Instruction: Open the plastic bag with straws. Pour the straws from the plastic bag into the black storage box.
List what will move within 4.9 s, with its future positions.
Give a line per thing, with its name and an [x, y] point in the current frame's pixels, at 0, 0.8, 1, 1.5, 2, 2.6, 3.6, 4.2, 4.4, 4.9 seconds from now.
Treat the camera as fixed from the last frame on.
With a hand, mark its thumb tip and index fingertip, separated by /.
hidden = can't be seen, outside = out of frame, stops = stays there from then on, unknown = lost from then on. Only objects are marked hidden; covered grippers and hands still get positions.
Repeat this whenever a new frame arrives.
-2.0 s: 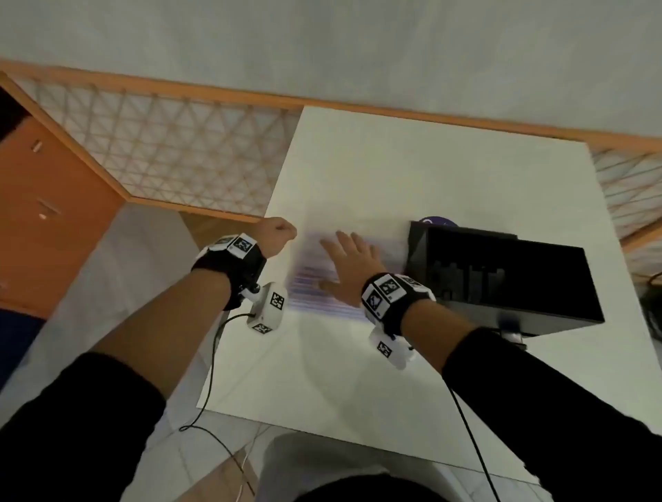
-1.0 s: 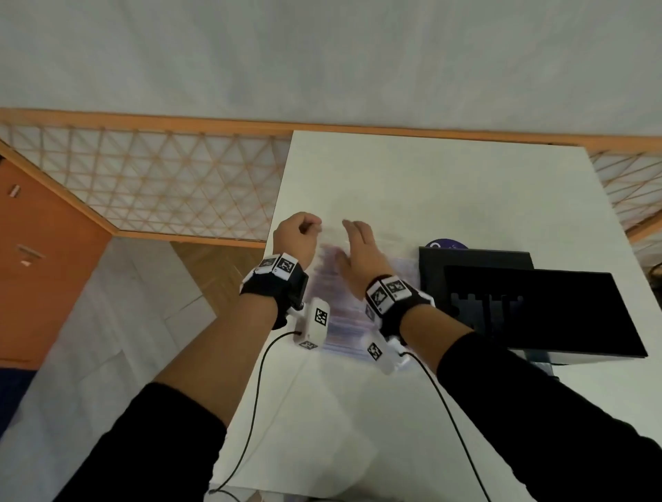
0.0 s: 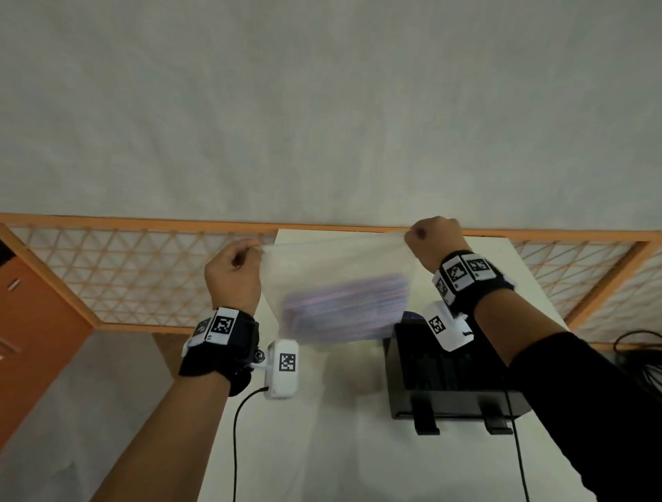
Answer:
clear plastic bag: [339, 285] [365, 297] [358, 298] [353, 310] [369, 282] [501, 291] [475, 325] [480, 333] [485, 331] [485, 331]
bundle of striped straws: [344, 308] [362, 318] [356, 320] [354, 326] [350, 317] [512, 341] [478, 321] [490, 339] [495, 339] [496, 341]
left hand: [255, 249]/[259, 241] [342, 263]/[347, 273] [337, 259]/[343, 263] [300, 284]/[306, 257] [366, 290]/[353, 221] [508, 352]/[449, 251] [440, 265]/[421, 257] [465, 270]/[456, 266] [477, 262]/[478, 260] [467, 265]/[474, 268]
right hand: [416, 233]/[414, 249] [426, 246]/[393, 256] [397, 271]/[388, 258] [416, 258]/[403, 260] [395, 337]/[401, 323] [525, 230]/[514, 246] [524, 349]/[506, 307] [536, 324]/[534, 321] [534, 317]/[526, 315] [522, 318]/[511, 307]

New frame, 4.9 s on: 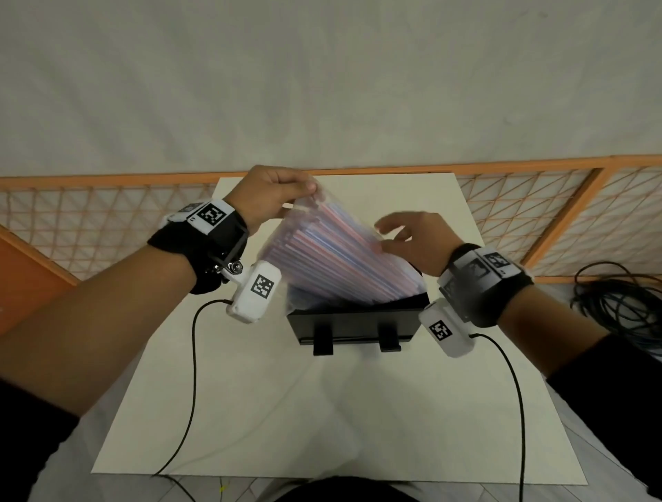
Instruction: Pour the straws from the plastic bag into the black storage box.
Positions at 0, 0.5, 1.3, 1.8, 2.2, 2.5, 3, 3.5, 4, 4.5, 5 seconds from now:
clear plastic bag: [336, 254] [346, 259] [351, 247] [362, 247] [351, 259] [359, 246] [348, 261] [343, 256] [353, 252] [350, 265] [357, 273]
bundle of striped straws: [338, 261] [351, 273] [348, 278] [355, 279] [335, 281] [341, 271] [329, 279] [336, 276] [345, 274] [349, 278] [352, 283]
left hand: [315, 189]/[322, 192] [321, 192]/[321, 174] [351, 177]/[352, 185] [356, 209]/[359, 196] [257, 246]/[258, 253] [276, 221]/[292, 232] [274, 228]/[282, 234] [282, 223]/[279, 218] [274, 225]/[272, 224] [335, 244]/[326, 241] [340, 238]/[329, 245]
right hand: [380, 241]/[376, 232] [390, 236]/[383, 238] [406, 226]/[402, 233] [399, 255]/[408, 249] [387, 282]/[386, 263] [377, 276]/[371, 240] [363, 263]/[361, 251] [368, 240]/[370, 221] [393, 225]/[393, 222] [375, 259]/[381, 251] [370, 257]/[373, 226]

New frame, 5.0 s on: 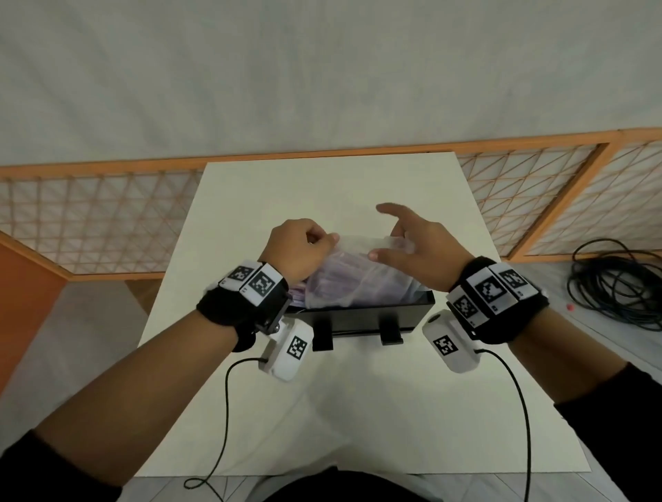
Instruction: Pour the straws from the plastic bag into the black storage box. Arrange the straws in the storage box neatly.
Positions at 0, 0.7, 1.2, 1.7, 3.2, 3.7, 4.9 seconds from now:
clear plastic bag: [357, 269] [375, 265] [382, 265] [388, 273] [389, 223] [375, 213] [330, 222]
bundle of striped straws: [352, 282] [347, 279] [344, 276] [341, 276] [355, 281] [339, 280] [316, 267]
left hand: [337, 232]/[326, 239] [354, 304]/[335, 227] [352, 323]/[350, 262] [350, 325]/[355, 267] [342, 321]/[323, 276] [381, 232]/[377, 196] [239, 207]/[244, 204]
right hand: [371, 252]/[373, 218] [405, 276]/[407, 246] [416, 295]/[402, 229] [424, 311]/[413, 273] [467, 201]/[441, 199] [428, 151]/[402, 152] [361, 293]/[373, 246]

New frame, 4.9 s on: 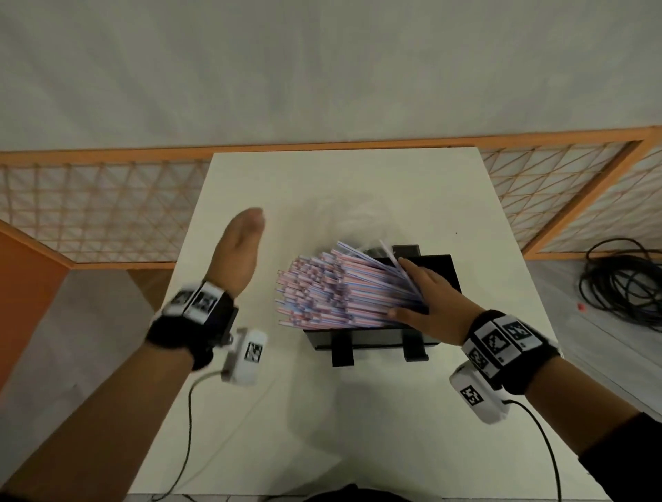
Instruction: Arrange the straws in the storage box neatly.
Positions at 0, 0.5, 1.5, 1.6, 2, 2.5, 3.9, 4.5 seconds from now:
bundle of striped straws: [346, 290] [342, 296] [346, 312] [345, 309] [365, 310] [366, 313] [365, 317] [372, 317]
left hand: [257, 215]/[261, 209] [260, 247]/[269, 244] [397, 379]/[410, 292] [382, 375]/[400, 291] [351, 357]/[380, 274] [352, 351]/[380, 271] [355, 347]/[375, 265] [356, 326]/[370, 268]
right hand: [388, 311]/[399, 258] [376, 324]/[380, 260] [413, 335]/[409, 305] [417, 348]/[412, 319] [379, 377]/[378, 320] [370, 381]/[385, 331] [382, 361]/[384, 316] [412, 328]/[402, 295]

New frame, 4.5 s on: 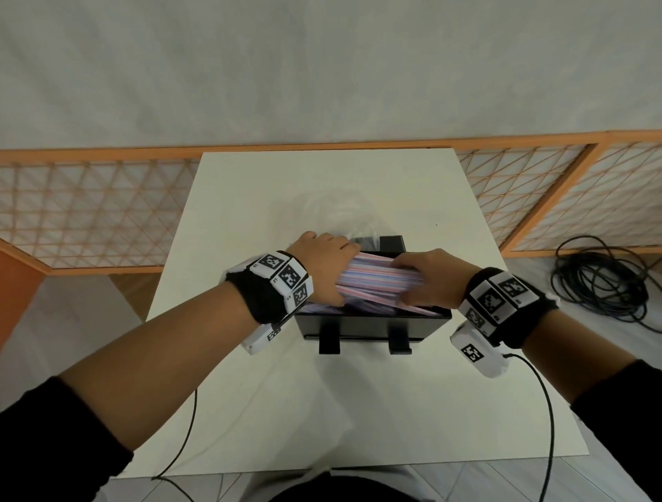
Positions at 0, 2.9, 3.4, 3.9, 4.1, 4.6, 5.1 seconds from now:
bundle of striped straws: [364, 279] [346, 281] [352, 278] [385, 276] [393, 276] [409, 276] [408, 275]
left hand: [348, 300]/[359, 248] [368, 324]/[361, 246] [364, 327]/[361, 248] [379, 323]/[383, 245] [384, 325]/[391, 248] [388, 322]/[405, 243] [387, 317]/[395, 241]
right hand: [398, 300]/[389, 272] [399, 238]/[391, 255] [400, 249]/[391, 252] [423, 245]/[414, 258] [432, 242]/[419, 260] [461, 234]/[430, 248] [519, 227]/[464, 240]

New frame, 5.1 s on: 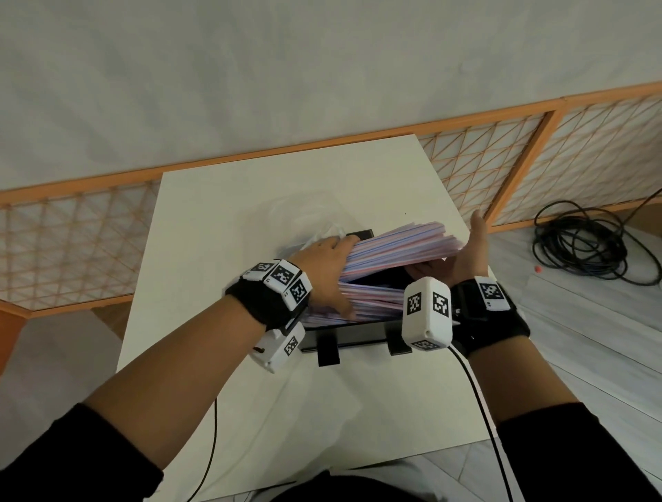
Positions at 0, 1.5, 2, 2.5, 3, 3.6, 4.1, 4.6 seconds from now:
bundle of striped straws: [370, 271] [354, 288] [358, 294] [341, 295] [339, 293] [356, 296] [341, 288] [353, 288]
left hand: [354, 316]/[356, 239] [347, 316]/[341, 257] [359, 302]/[349, 262] [296, 234]/[295, 219] [285, 229]/[274, 234] [342, 342]/[342, 250] [333, 324]/[329, 239] [344, 340]/[350, 252]
right hand: [469, 208]/[420, 229] [419, 242]/[400, 249] [405, 248]/[397, 258] [397, 260]/[394, 251] [389, 259]/[385, 248] [386, 319]/[370, 260] [374, 292]/[359, 253] [386, 316]/[378, 295]

